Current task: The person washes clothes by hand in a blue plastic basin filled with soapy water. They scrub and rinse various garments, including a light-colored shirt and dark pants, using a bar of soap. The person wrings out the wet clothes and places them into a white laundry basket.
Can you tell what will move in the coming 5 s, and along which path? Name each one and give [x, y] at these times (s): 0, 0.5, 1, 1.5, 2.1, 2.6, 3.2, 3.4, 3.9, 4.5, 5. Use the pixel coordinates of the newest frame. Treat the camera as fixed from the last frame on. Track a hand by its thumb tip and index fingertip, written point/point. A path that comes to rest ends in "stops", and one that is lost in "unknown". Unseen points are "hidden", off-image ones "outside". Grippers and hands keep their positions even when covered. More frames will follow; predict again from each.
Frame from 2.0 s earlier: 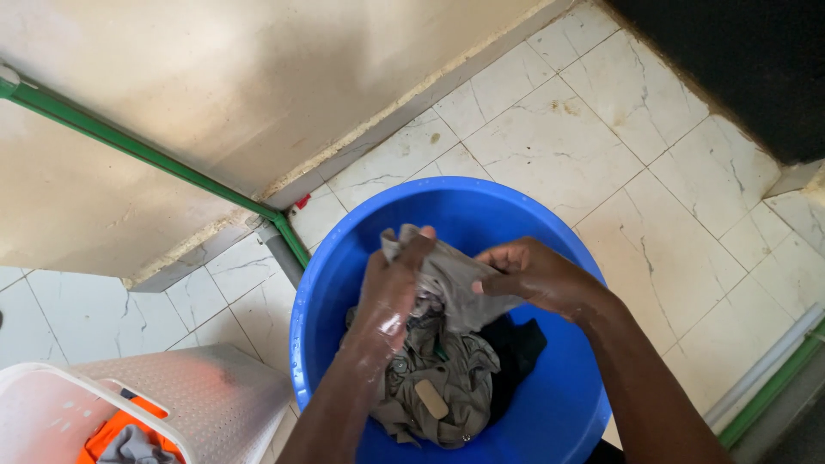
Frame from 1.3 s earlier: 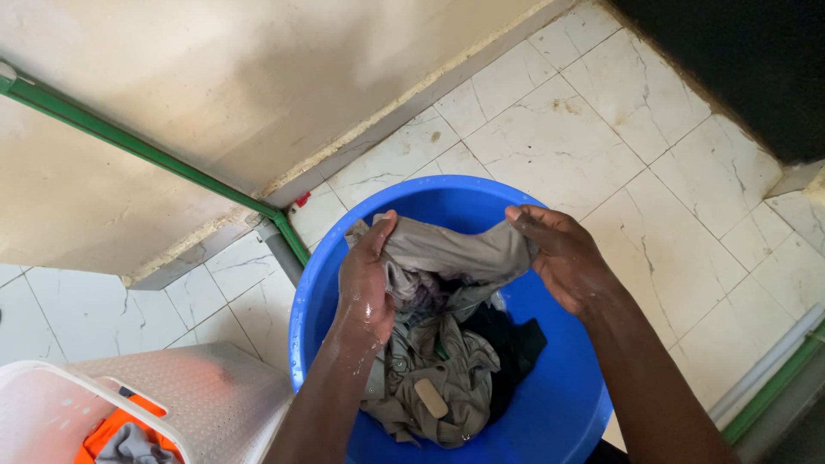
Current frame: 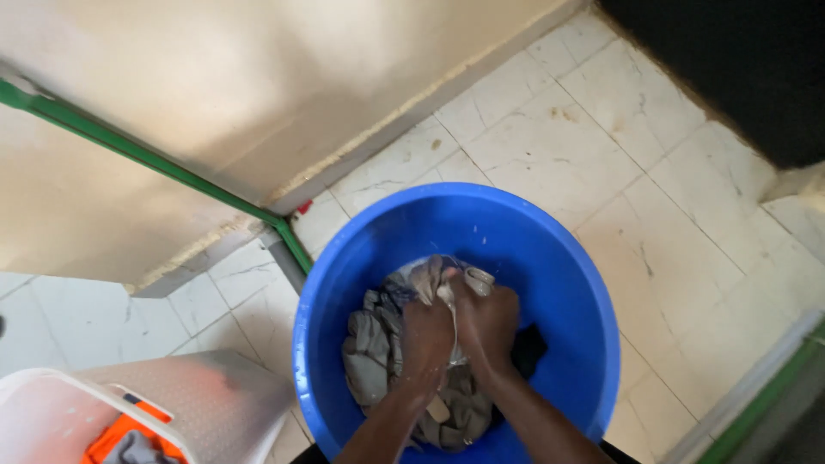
beige garment with plaid lining: [441, 290] [435, 344] [451, 318] [464, 309] [440, 269] [468, 309] [463, 315] [468, 301] [481, 309] [470, 324] [462, 298]
left hand: [451, 305]/[456, 332] [426, 286]/[447, 295] [455, 333]/[458, 338] [452, 248]/[473, 259] [428, 330]/[463, 282] [479, 357]/[492, 373] [512, 355]/[497, 327] [519, 320]/[507, 326] [479, 355]/[488, 346] [511, 330]/[506, 305] [494, 306]/[460, 298]
right hand: [450, 276]/[458, 300] [433, 325]/[427, 310] [466, 247]/[483, 265] [471, 278]/[461, 269] [450, 312]/[458, 265] [485, 276]/[471, 260] [479, 261]/[487, 264] [462, 258]/[472, 273] [497, 248]/[468, 220] [453, 274]/[463, 250] [445, 261]/[463, 241]

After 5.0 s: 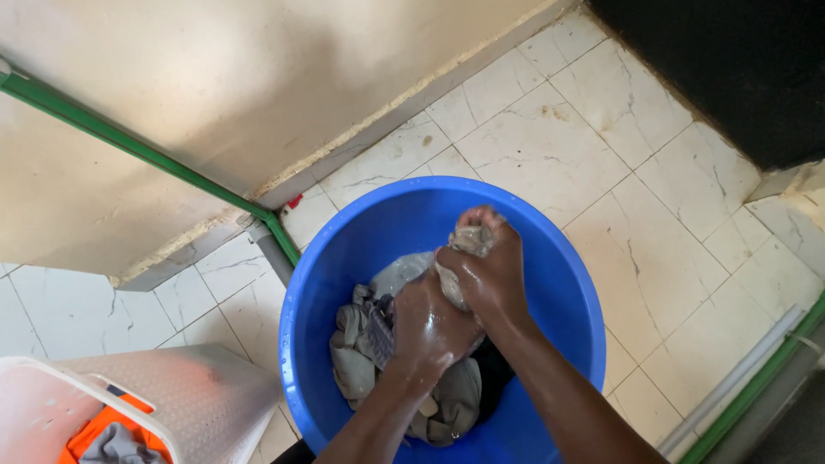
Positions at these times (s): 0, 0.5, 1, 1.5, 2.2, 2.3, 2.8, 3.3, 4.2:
beige garment with plaid lining: [454, 290] [405, 247] [451, 243] [494, 229] [470, 208] [440, 199] [421, 218] [447, 242] [391, 207]
left hand: [485, 299]/[452, 291] [444, 246]/[451, 247] [497, 260]/[470, 197] [479, 320]/[480, 269] [496, 309]/[474, 273] [497, 296]/[476, 263] [520, 276]/[509, 256] [480, 257]/[503, 218] [466, 240]/[454, 238]
right hand: [437, 252]/[455, 234] [444, 279]/[453, 223] [432, 303]/[437, 275] [466, 269]/[476, 234] [444, 230]/[460, 223] [458, 241]/[464, 218] [439, 275]/[462, 286] [464, 308]/[462, 262] [443, 286]/[458, 188]

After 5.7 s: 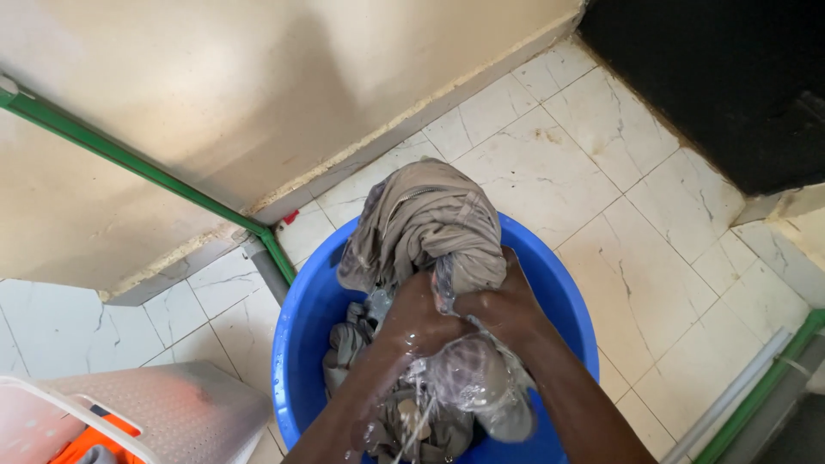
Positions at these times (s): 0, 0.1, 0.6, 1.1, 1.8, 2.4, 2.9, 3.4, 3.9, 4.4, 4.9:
beige garment with plaid lining: [438, 251] [437, 247] [452, 234] [449, 233] [440, 221] [473, 208] [462, 218] [451, 219] [472, 212] [442, 223] [434, 222]
left hand: [484, 318]/[469, 298] [476, 315]/[464, 301] [492, 321]/[473, 280] [462, 329]/[477, 309] [484, 334]/[474, 288] [469, 312]/[482, 288] [492, 332]/[494, 283] [500, 325]/[480, 257] [482, 291]/[460, 233] [491, 324]/[478, 273] [464, 299]/[439, 286]
right hand: [458, 309]/[449, 281] [451, 302]/[447, 281] [463, 289]/[475, 241] [471, 299]/[479, 256] [427, 275]/[453, 232] [494, 271]/[485, 240] [481, 294]/[480, 249] [449, 289]/[479, 270] [471, 248]/[487, 204] [443, 288]/[454, 255] [420, 265]/[440, 234]

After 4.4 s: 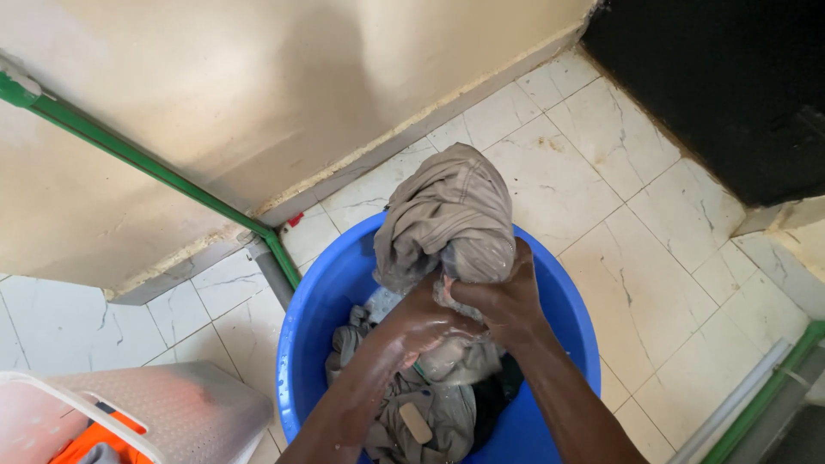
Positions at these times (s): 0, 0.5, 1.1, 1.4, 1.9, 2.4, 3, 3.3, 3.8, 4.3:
beige garment with plaid lining: [451, 229] [443, 229] [470, 227] [452, 230] [452, 232] [484, 226] [383, 273] [246, 330] outside [19, 437]
left hand: [497, 329]/[484, 279] [470, 305]/[446, 291] [496, 336]/[474, 263] [491, 334]/[490, 296] [478, 290]/[465, 292] [436, 308]/[369, 243] [447, 316]/[375, 233] [335, 363]/[274, 302] outside [223, 383]/[220, 359]
right hand: [450, 293]/[462, 261] [429, 270]/[450, 240] [470, 270]/[483, 247] [449, 284]/[456, 264] [448, 275]/[459, 255] [474, 260]/[510, 199] [389, 319]/[420, 234] [278, 410]/[281, 294] outside [256, 368]/[241, 348]

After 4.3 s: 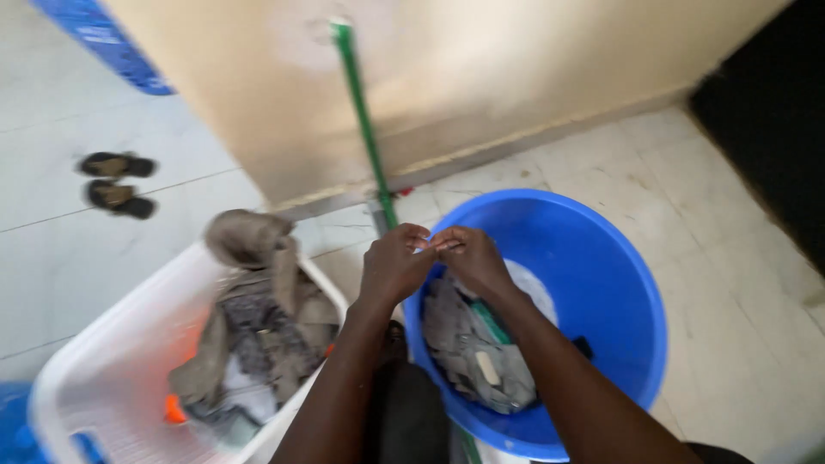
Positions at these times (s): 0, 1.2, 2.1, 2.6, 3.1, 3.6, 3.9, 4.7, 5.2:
dark green-black pants: [577, 351] [572, 354] [556, 267] [598, 257] [567, 281] [613, 280] [607, 278] [566, 277] [597, 263]
tan bar of soap: [487, 369] [487, 369] [487, 369] [487, 369] hidden hidden hidden [516, 361] [611, 316]
left hand: [442, 246]/[430, 237] [558, 269]/[547, 266] [550, 240]/[552, 255] [571, 244]/[575, 256] [551, 236]/[542, 248] [623, 292]/[620, 285] [626, 221]/[590, 257] [524, 269]/[529, 277] [584, 252]/[581, 259]
right hand: [441, 257]/[432, 241] [524, 319]/[539, 317] [560, 246]/[562, 239] [632, 224]/[601, 245] [560, 282]/[553, 268] [602, 274]/[600, 277] [595, 252]/[597, 251] [509, 387]/[508, 379] [608, 318]/[588, 331]

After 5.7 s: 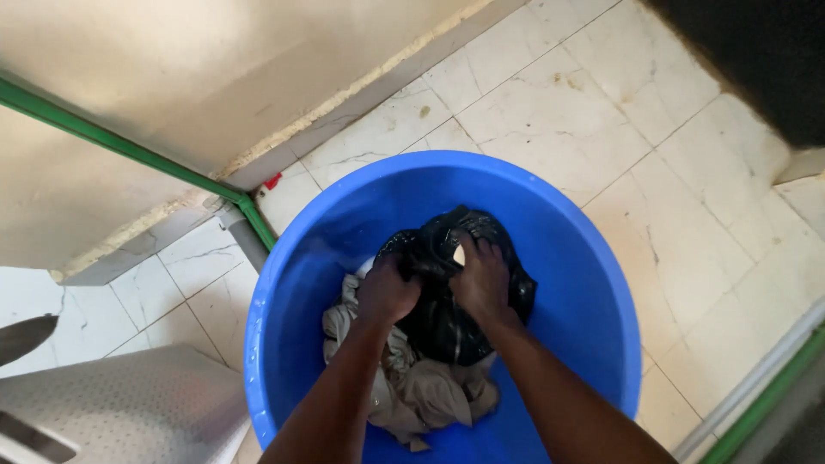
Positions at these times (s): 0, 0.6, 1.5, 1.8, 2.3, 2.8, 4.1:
dark green-black pants: [454, 286] [447, 309] [447, 302] [428, 302] [421, 332] [432, 325] [501, 335]
tan bar of soap: [460, 255] [451, 255] [502, 237] [444, 264] [432, 273] [428, 259] [427, 372]
left hand: [421, 271]/[404, 255] [414, 296]/[391, 282] [375, 295]/[376, 283] [422, 266]/[403, 258] [400, 279]/[399, 283] [398, 272]/[400, 276] [500, 247]/[510, 271]
right hand: [457, 275]/[458, 234] [438, 267]/[433, 248] [492, 248]/[499, 236] [440, 268]/[440, 250] [416, 259]/[432, 264] [406, 253]/[425, 254] [407, 350]/[426, 409]

